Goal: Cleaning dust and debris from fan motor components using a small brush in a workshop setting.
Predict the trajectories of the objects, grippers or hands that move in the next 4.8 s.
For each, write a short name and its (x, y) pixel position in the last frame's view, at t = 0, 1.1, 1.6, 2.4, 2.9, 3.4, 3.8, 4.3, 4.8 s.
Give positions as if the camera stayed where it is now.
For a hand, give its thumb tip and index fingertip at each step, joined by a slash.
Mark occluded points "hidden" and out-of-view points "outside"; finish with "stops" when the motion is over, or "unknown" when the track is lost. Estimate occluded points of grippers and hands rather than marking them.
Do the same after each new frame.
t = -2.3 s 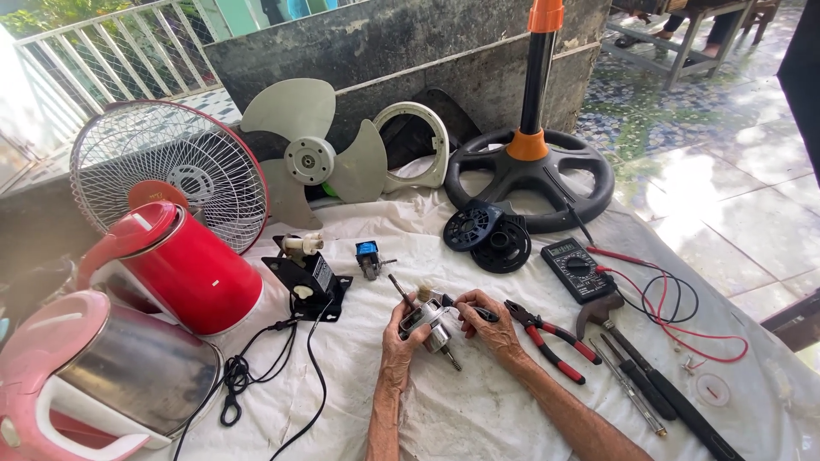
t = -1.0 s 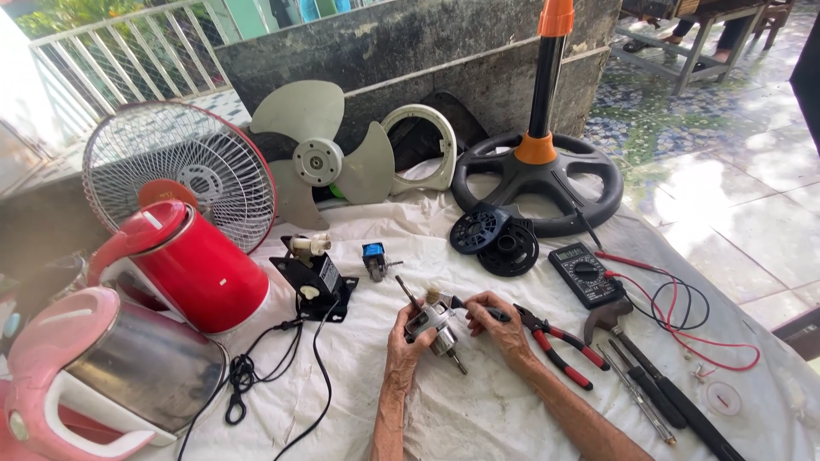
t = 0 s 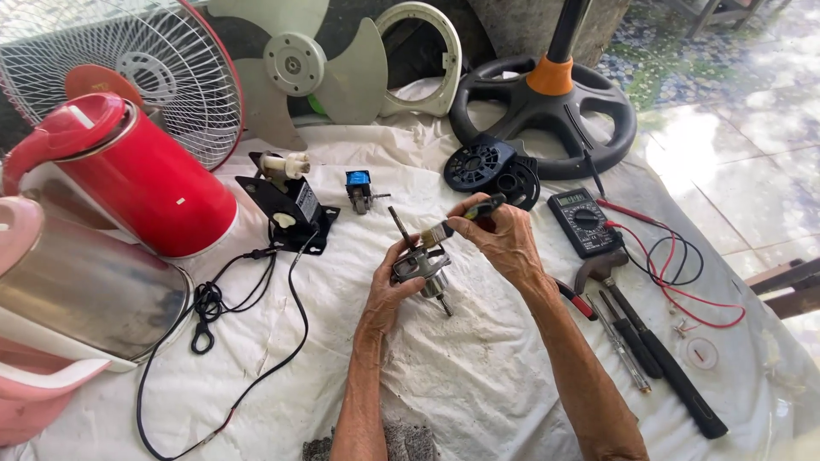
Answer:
small black-handled paintbrush: (457, 223) (485, 283) (485, 283) (485, 283) (485, 283) (485, 283) (485, 283) (483, 285) (482, 279)
left hand: (430, 282)/(414, 234) (426, 272)/(414, 234) (426, 270)/(413, 231) (424, 270)/(412, 233) (425, 270)/(413, 233) (424, 270)/(412, 233) (423, 271)/(417, 234) (431, 273)/(414, 237) (425, 266)/(416, 235)
right hand: (447, 217)/(454, 216) (457, 247)/(466, 233) unknown

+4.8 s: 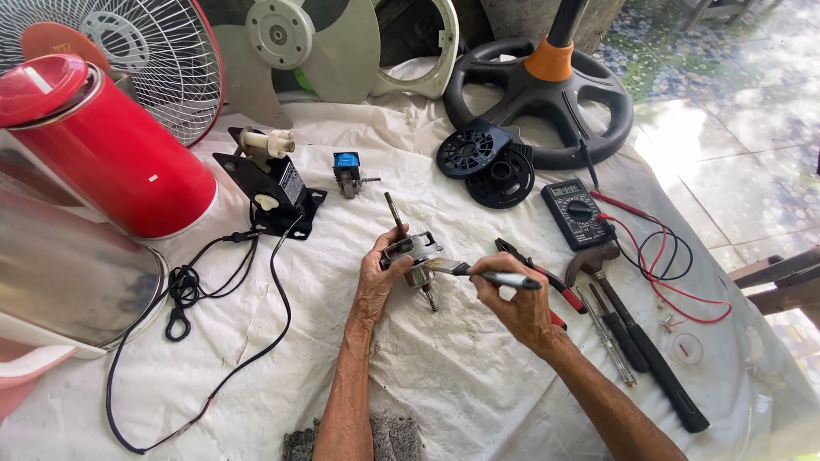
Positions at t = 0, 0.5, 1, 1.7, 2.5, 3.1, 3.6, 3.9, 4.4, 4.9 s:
small black-handled paintbrush: (474, 273) (448, 285) (457, 285) (492, 267) (477, 274) (491, 258) (490, 269) (482, 270) stops
left hand: (415, 256)/(406, 224) (404, 242)/(405, 224) (405, 245)/(401, 227) (403, 244)/(405, 224) (386, 257)/(406, 222) (409, 256)/(406, 223) (406, 260)/(408, 222) (403, 255)/(409, 222) (386, 240)/(405, 223) (375, 233)/(399, 238)
right hand: (470, 276)/(470, 271) (445, 292)/(443, 286) (451, 287)/(448, 286) (491, 263)/(485, 271) (481, 262)/(474, 270) (505, 244)/(492, 253) (487, 278)/(482, 275) (480, 273)/(475, 271) (505, 248)/(489, 266) (497, 251)/(483, 269)

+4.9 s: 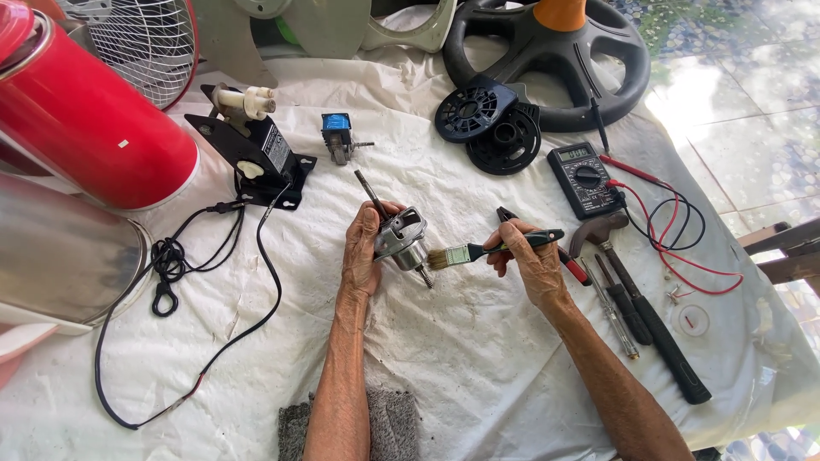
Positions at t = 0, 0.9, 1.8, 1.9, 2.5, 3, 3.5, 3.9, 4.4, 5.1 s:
small black-handled paintbrush: (488, 250) (477, 254) (478, 253) (481, 254) (496, 239) (496, 241) (503, 237) (501, 232) (487, 251) (492, 259)
right hand: (502, 223)/(487, 243) (486, 232)/(476, 249) (491, 225)/(479, 244) (487, 228)/(478, 248) (510, 215)/(493, 234) (503, 222)/(491, 236) (516, 216)/(498, 231) (511, 217)/(499, 230) (495, 233)/(484, 251) (497, 235)/(484, 257)

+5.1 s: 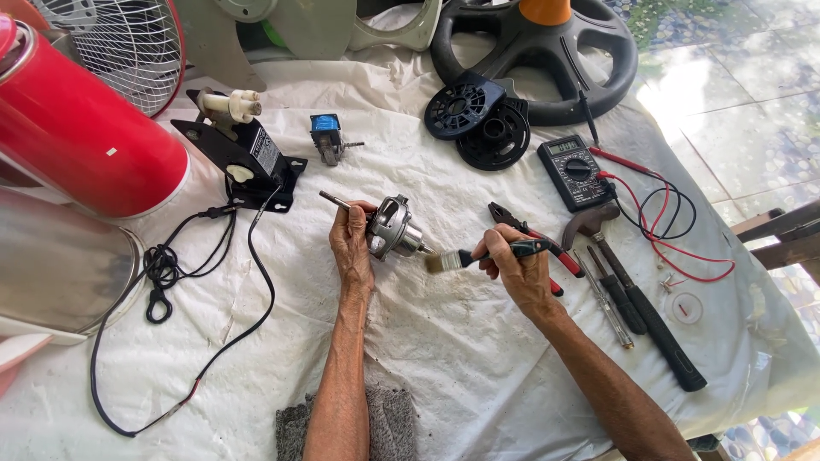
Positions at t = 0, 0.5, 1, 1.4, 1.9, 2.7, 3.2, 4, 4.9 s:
small black-handled paintbrush: (482, 255) (481, 246) (478, 255) (485, 240) (487, 241) (478, 233) (482, 225) (466, 233) (441, 251)
right hand: (485, 231)/(474, 253) (483, 232)/(475, 247) (483, 234)/(472, 257) (488, 223)/(478, 240) (491, 223)/(482, 241) (485, 211)/(473, 229) (506, 203)/(482, 219) (480, 219)/(462, 231) (438, 255)/(435, 256)

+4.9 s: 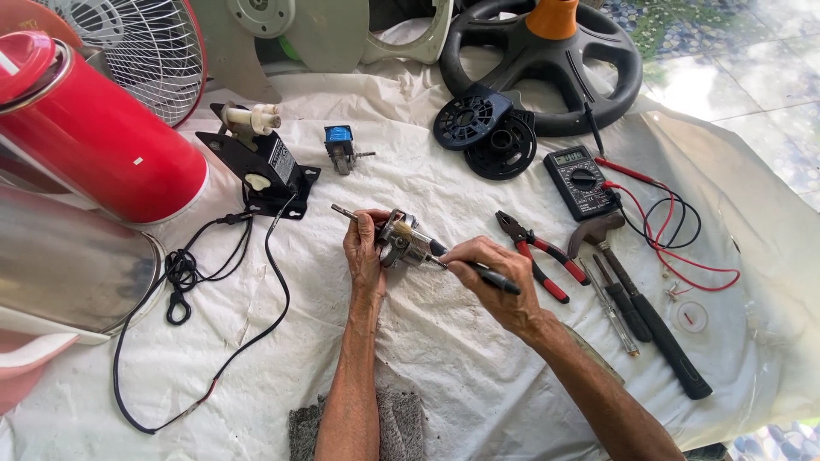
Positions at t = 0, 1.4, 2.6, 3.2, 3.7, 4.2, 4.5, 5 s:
small black-handled paintbrush: (452, 257) (487, 269) (467, 257) (440, 238) (462, 258) (487, 240) (474, 247) (468, 251)
right hand: (449, 261)/(446, 262) (488, 260)/(483, 270) (465, 253)/(458, 261) (423, 239)/(429, 236) (459, 258)/(462, 259) (481, 245)/(477, 243) (470, 260)/(462, 254) (454, 269)/(454, 255)

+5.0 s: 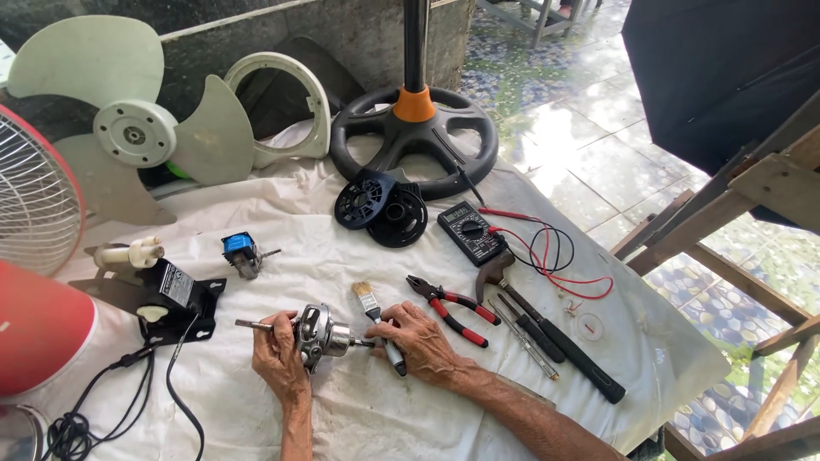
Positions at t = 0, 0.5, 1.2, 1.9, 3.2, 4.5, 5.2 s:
silver fan motor with shaft: (320, 337) (327, 337) (337, 328) stops
small black-handled paintbrush: (379, 325) (373, 325) (387, 315) (386, 315) (407, 299) (391, 334) (351, 280)
left hand: (280, 319)/(290, 316) (285, 320)/(293, 308) (301, 315)/(312, 306) (300, 314)/(314, 311) (299, 313)/(316, 305) (298, 311)/(315, 303) (282, 315)/(305, 305)
right hand: (369, 348)/(367, 333) (367, 348)/(364, 334) (376, 335)/(379, 324) (376, 333)/(377, 324) (411, 304)/(398, 296) (388, 345)/(385, 344) (340, 282)/(338, 275)

